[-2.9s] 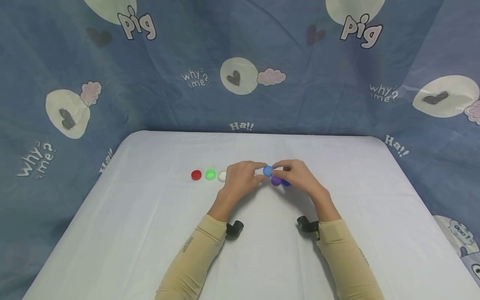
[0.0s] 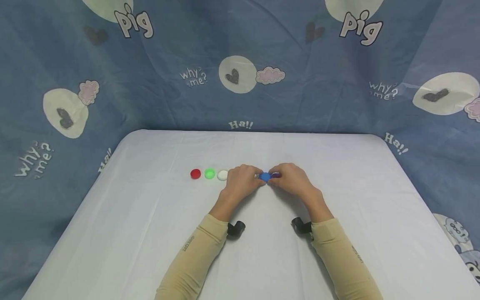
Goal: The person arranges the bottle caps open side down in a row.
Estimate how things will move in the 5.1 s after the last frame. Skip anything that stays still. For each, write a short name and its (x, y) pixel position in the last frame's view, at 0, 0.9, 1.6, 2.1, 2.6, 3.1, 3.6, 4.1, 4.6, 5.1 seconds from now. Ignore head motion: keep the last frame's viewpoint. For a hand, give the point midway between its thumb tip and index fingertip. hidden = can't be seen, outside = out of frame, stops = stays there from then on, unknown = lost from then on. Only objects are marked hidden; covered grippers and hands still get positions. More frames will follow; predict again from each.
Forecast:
left hand: (257, 177) (254, 175) (245, 176) (241, 176) (242, 176) (242, 173) (243, 171) stops
right hand: (261, 177) (258, 173) (251, 174) (249, 176) (249, 176) (248, 172) stops

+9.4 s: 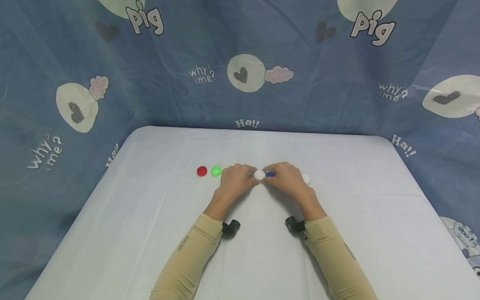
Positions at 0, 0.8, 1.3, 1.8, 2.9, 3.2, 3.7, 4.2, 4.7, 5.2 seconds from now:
left hand: (251, 175) (250, 174) (248, 173) (243, 171) (233, 173) (235, 173) (238, 172) (239, 169) (239, 168) (236, 166)
right hand: (256, 174) (256, 174) (254, 173) (249, 172) (238, 172) (238, 173) (237, 172) (240, 169) (241, 169) (242, 166)

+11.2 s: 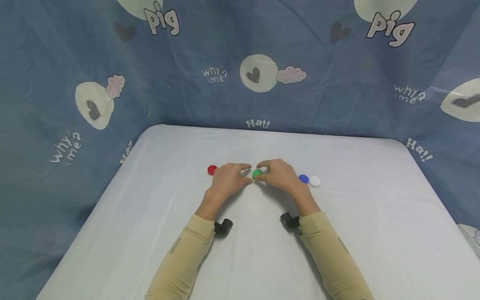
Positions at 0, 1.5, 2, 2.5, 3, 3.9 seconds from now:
left hand: (244, 173) (230, 172) (232, 170) stops
right hand: (248, 172) (237, 172) (237, 169) stops

